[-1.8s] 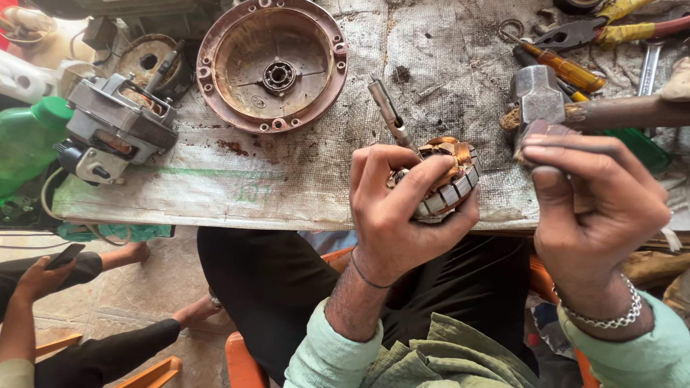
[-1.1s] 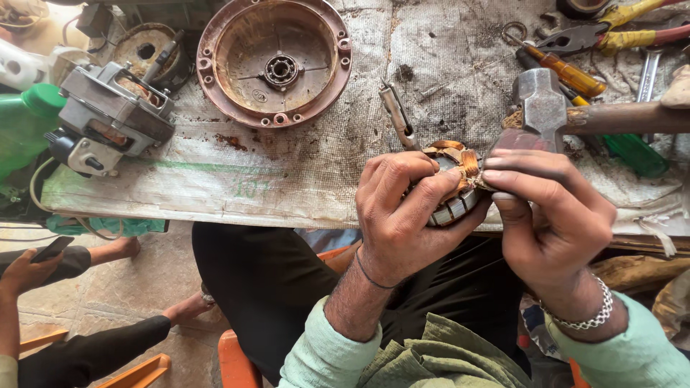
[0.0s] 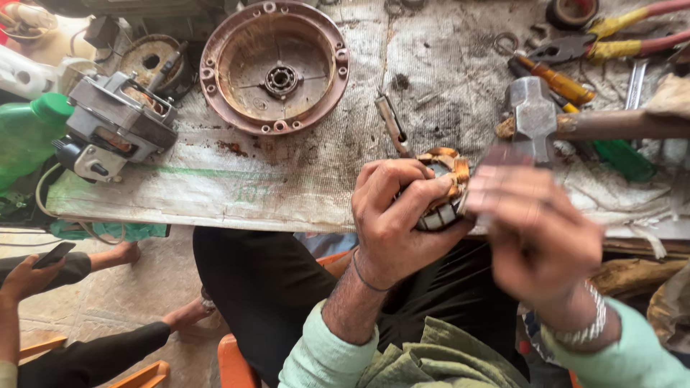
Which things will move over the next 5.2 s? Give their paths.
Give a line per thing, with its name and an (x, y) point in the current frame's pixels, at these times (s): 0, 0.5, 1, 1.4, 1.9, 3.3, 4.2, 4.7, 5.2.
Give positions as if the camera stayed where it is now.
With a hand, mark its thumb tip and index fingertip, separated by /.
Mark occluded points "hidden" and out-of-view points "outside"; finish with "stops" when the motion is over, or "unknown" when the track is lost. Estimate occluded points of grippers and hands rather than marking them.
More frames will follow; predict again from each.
dark red sandpaper piece: (501, 165) (506, 167) (530, 146) (520, 146) (529, 148) (498, 166) (508, 163) (524, 160) (509, 176)
left hand: (470, 212)/(449, 187) (475, 210)/(449, 184) (469, 197)/(433, 172) (464, 198)/(428, 173) (465, 197)/(428, 172) (460, 198)/(431, 168) (461, 196)/(430, 166) (464, 195)/(430, 165) (454, 197)/(430, 163)
right hand: (495, 201)/(479, 191) (506, 210)/(489, 203) (486, 173)/(479, 162) (479, 172)/(467, 156) (491, 174)/(463, 159) (468, 193)/(468, 172) (478, 193)/(473, 177) (483, 192)/(474, 182) (466, 206)/(457, 197)

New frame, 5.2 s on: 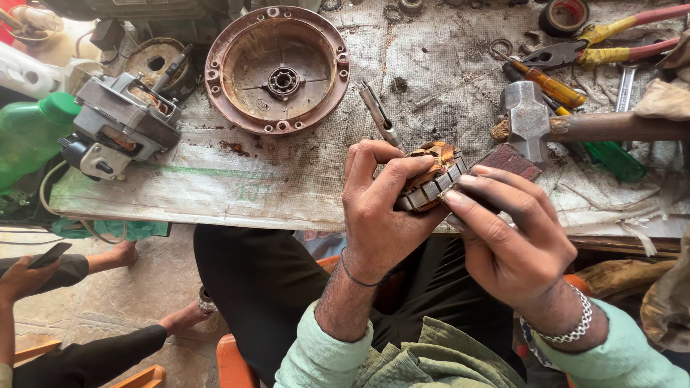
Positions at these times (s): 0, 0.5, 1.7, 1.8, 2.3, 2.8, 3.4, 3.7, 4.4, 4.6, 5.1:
copper-wound motor stator with shaft: (428, 177) (424, 176) (423, 164) (424, 165) (421, 166) (417, 162) (419, 156) (415, 148) (427, 150) (425, 161) (425, 166)
dark red sandpaper piece: (502, 169) (499, 158) (526, 148) (524, 149) (556, 173) (511, 143) (490, 142) (484, 134) (485, 165) (487, 160) (474, 163)
left hand: (451, 192)/(428, 158) (453, 194)/(433, 150) (456, 173)/(421, 133) (456, 176)/(424, 136) (449, 175)/(418, 138) (449, 170)/(417, 131) (449, 170)/(420, 123) (441, 165)/(411, 125) (451, 165)/(426, 126) (456, 174)/(429, 131) (455, 173)/(432, 137)
right hand: (462, 199)/(453, 189) (466, 187)/(463, 168) (551, 148)/(536, 106) (549, 148)/(532, 108) (566, 174)/(583, 182) (511, 141)/(539, 136) (466, 160)/(498, 148) (470, 149)/(499, 98) (483, 158)/(489, 133) (480, 156)/(487, 137) (486, 162)/(475, 155)

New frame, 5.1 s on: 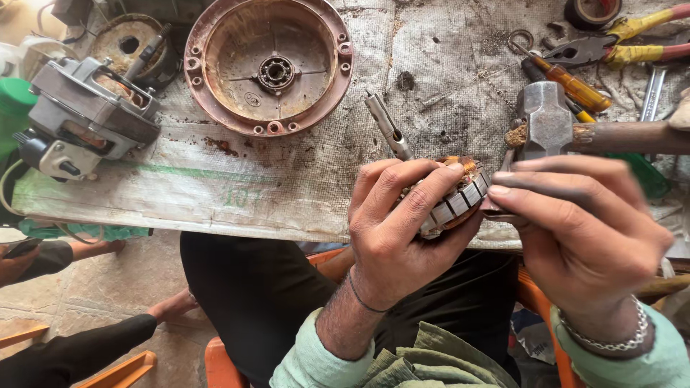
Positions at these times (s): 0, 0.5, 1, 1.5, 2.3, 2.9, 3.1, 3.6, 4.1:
copper-wound motor stator with shaft: (444, 197) (438, 202) (438, 205) (436, 210) (430, 213) (439, 213) stops
dark red sandpaper piece: (501, 194) (503, 179) (509, 163) (505, 168) (495, 196) (500, 194) (509, 182) (502, 198) (536, 167)
left hand: (478, 206)/(456, 167) (473, 213)/(455, 177) (471, 213)/(448, 186) (470, 223)/(447, 204) (464, 227)/(444, 206) (468, 230)/(452, 205) (474, 225)/(454, 205) (468, 227)/(451, 205) (485, 213)/(446, 204)
right hand: (515, 192)/(504, 187) (499, 194)/(486, 190) (500, 194)/(484, 192) (489, 206)/(470, 208) (476, 243)/(460, 235) (475, 236)/(467, 236) (495, 222)/(479, 223) (494, 240)/(471, 234) (543, 181)/(524, 187)

